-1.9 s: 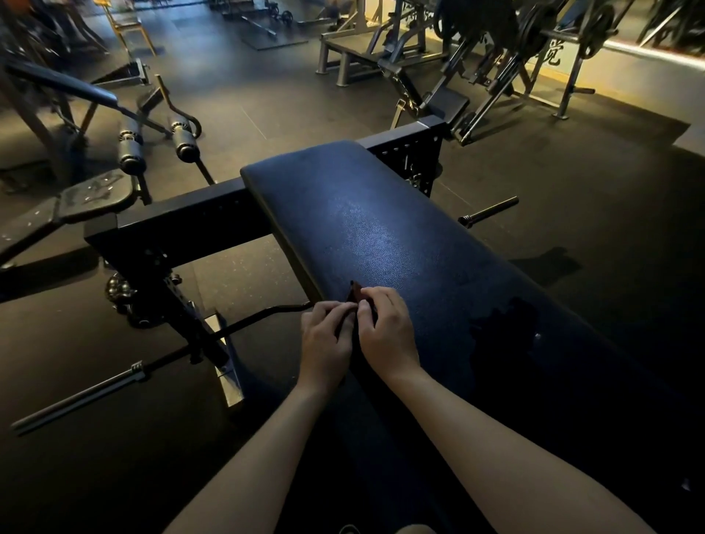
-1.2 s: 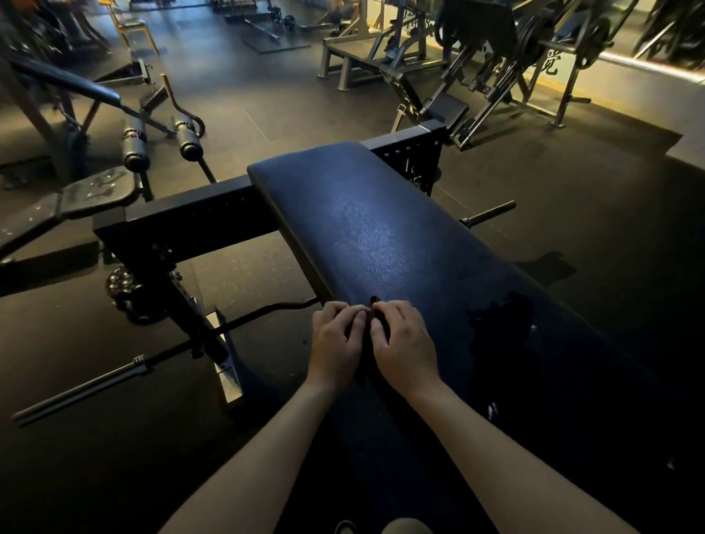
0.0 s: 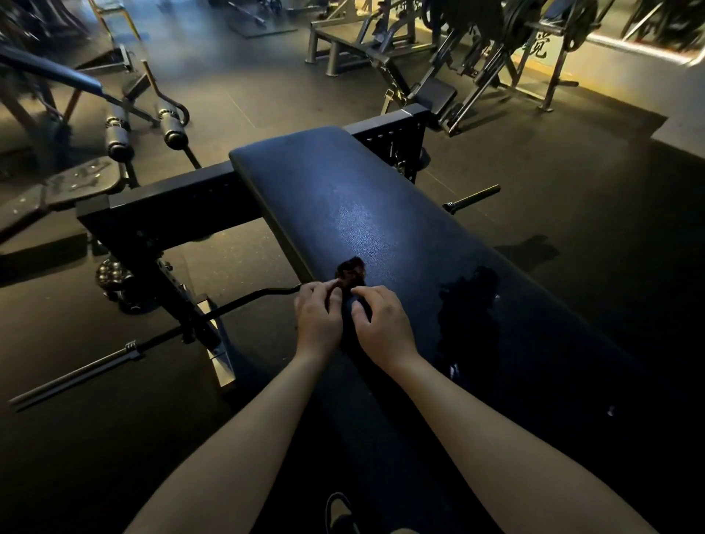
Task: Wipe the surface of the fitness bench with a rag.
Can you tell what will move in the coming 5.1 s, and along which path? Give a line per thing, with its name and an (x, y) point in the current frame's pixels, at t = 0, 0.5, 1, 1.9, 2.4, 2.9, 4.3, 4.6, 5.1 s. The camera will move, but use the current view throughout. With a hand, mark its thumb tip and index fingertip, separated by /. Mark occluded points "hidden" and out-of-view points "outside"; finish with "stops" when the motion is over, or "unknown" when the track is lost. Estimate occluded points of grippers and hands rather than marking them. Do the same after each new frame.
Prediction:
dark reddish-brown rag: (350, 275) (377, 290) (378, 282) (311, 248) (328, 242) (369, 256) (376, 264) (440, 259) (454, 249)
left hand: (336, 292)/(338, 285) (361, 285)/(370, 268) (335, 313)/(331, 292) (293, 259)/(296, 249) (300, 281)/(301, 267) (338, 299)/(332, 277) (365, 280)/(364, 266) (392, 283)/(389, 269) (400, 277)/(400, 263)
right hand: (356, 303)/(354, 290) (366, 301)/(366, 272) (363, 294)/(383, 273) (313, 265)/(305, 261) (315, 264)/(316, 250) (371, 270)/(375, 259) (380, 293)/(372, 289) (432, 285)/(435, 270) (460, 267)/(461, 257)

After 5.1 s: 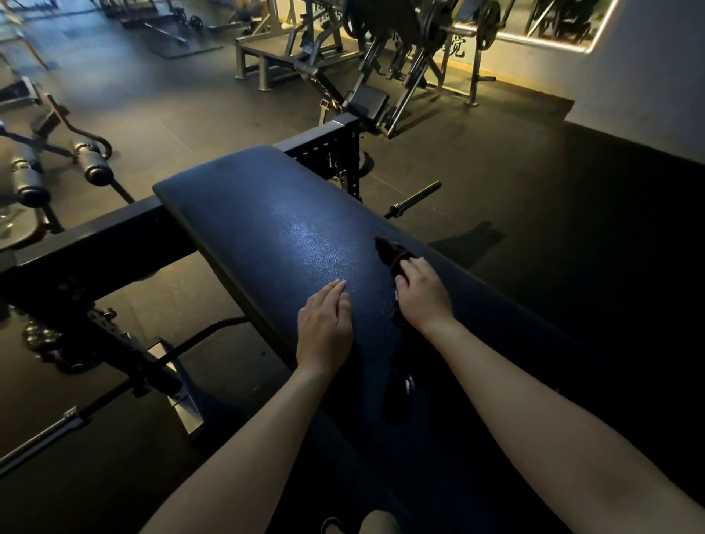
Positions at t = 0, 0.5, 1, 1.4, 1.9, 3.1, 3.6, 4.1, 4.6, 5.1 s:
dark reddish-brown rag: (394, 258) (374, 259) (382, 250) (387, 252) (393, 236) (400, 257) (379, 279) (428, 259) (365, 285) (364, 291)
left hand: (343, 297)/(343, 281) (345, 298)/(344, 283) (347, 288)/(345, 274) (369, 265)/(368, 255) (376, 255)/(373, 244) (392, 275)/(393, 266) (373, 307)/(370, 291) (369, 300)/(367, 286) (336, 323)/(334, 307) (318, 335)/(314, 315)
right hand: (402, 276)/(403, 264) (391, 269)/(389, 262) (392, 266)/(395, 257) (405, 252)/(403, 247) (411, 241)/(409, 232) (396, 282)/(387, 279) (387, 308)/(378, 297) (424, 279)/(421, 267) (372, 303)/(371, 285) (370, 303)/(374, 285)

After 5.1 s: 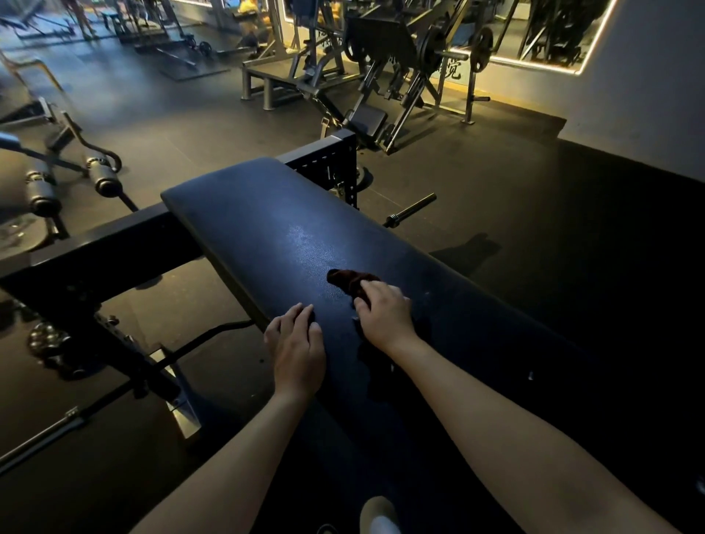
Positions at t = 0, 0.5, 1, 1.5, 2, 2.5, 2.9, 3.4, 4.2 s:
dark reddish-brown rag: (354, 284) (336, 288) (282, 306) (280, 306) (287, 316) (307, 335) (303, 339) (319, 365) (328, 357)
left hand: (310, 322)/(308, 306) (307, 344)/(297, 315) (269, 332)/(263, 317) (267, 316)/(259, 297) (276, 331)/(280, 314) (297, 343)/(304, 331) (282, 332)/(281, 319) (301, 367)/(304, 347) (312, 363)/(313, 345)
right hand: (359, 294)/(364, 279) (342, 299)/(344, 285) (271, 324)/(264, 313) (292, 326)/(291, 316) (295, 326)/(293, 320) (309, 344)/(306, 332) (319, 361)/(315, 347) (330, 376)/(328, 363) (335, 380)/(334, 366)

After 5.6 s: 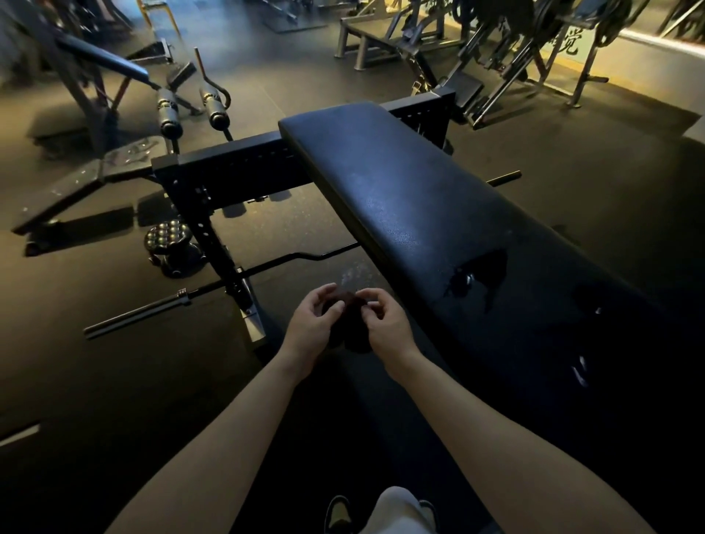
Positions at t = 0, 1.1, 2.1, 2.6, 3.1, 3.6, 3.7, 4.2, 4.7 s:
dark reddish-brown rag: (349, 319) (335, 320) (341, 299) (350, 292) (442, 273) (459, 273) (450, 275) (463, 269) (468, 263)
left hand: (341, 302)/(336, 282) (308, 304)/(308, 305) (332, 282)/(329, 281) (329, 278)/(322, 265) (415, 270)/(420, 260) (430, 275)/(429, 264) (435, 272)/(434, 263) (428, 285)/(417, 262) (416, 296)/(408, 269)
right hand: (364, 306)/(357, 294) (353, 300)/(351, 280) (348, 294)/(337, 287) (369, 280)/(370, 266) (444, 259)/(457, 245) (453, 279)/(453, 265) (449, 282)/(445, 269) (455, 273)/(460, 246) (471, 262)/(475, 257)

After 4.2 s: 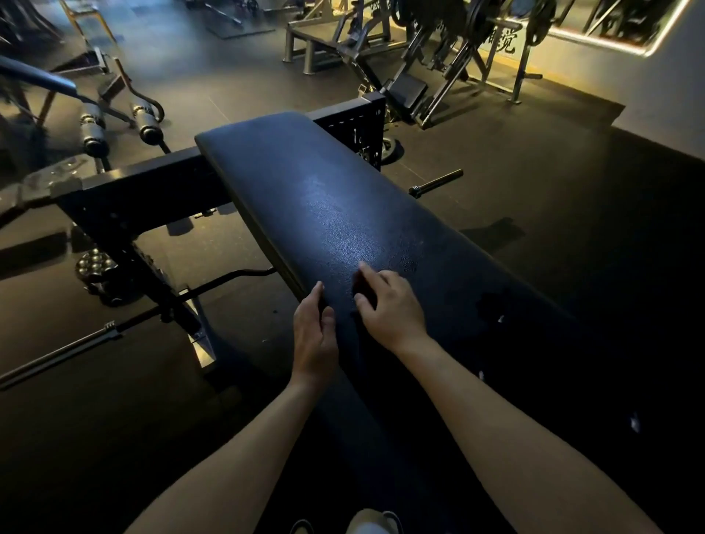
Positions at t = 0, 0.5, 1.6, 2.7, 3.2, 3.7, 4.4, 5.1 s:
dark reddish-brown rag: (367, 288) (376, 280) (360, 296) (350, 307) (359, 288) (379, 261) (394, 250) (433, 247)
left hand: (329, 310)/(319, 285) (317, 323)/(310, 294) (318, 319)/(317, 300) (330, 298)/(332, 283) (343, 283)/(342, 269) (364, 259)/(365, 249) (383, 252)/(382, 241) (386, 254)/(384, 242)
right hand: (357, 294)/(363, 264) (377, 280)/(384, 273) (362, 303)/(355, 285) (347, 322)/(335, 304) (358, 296)/(347, 283) (381, 279)/(373, 268) (394, 259)/(383, 255) (423, 247)/(425, 229)

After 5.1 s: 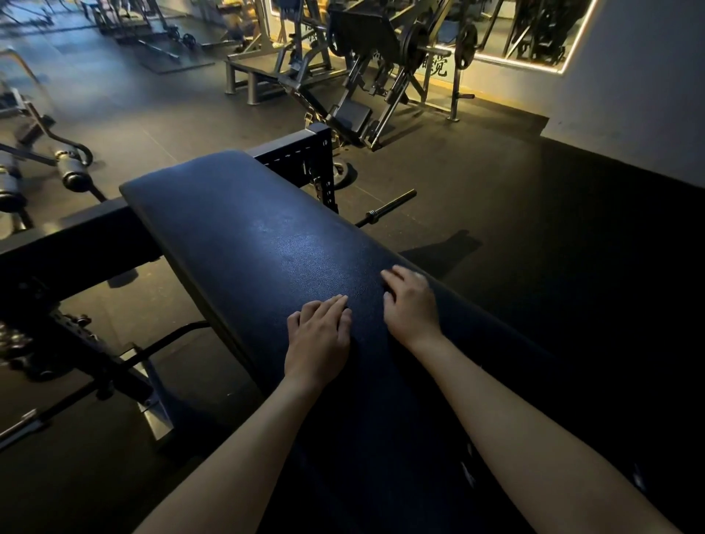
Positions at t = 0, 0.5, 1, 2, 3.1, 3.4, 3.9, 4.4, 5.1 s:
dark reddish-brown rag: (397, 293) (421, 278) (410, 261) (387, 272) (402, 299) (426, 287) (415, 287) (342, 319) (271, 333)
left hand: (346, 311)/(343, 294) (350, 307)/(345, 290) (375, 282)/(370, 269) (375, 280)/(377, 270) (382, 308)/(381, 292) (378, 303)/(377, 287) (365, 312)/(365, 303) (295, 362)/(295, 342) (240, 369)/(244, 348)
right hand: (386, 295)/(386, 273) (414, 275)/(409, 259) (405, 258)/(402, 243) (384, 278)/(380, 265) (403, 299)/(395, 282) (416, 289)/(415, 273) (403, 298)/(404, 280) (341, 335)/(335, 318) (267, 345)/(263, 328)

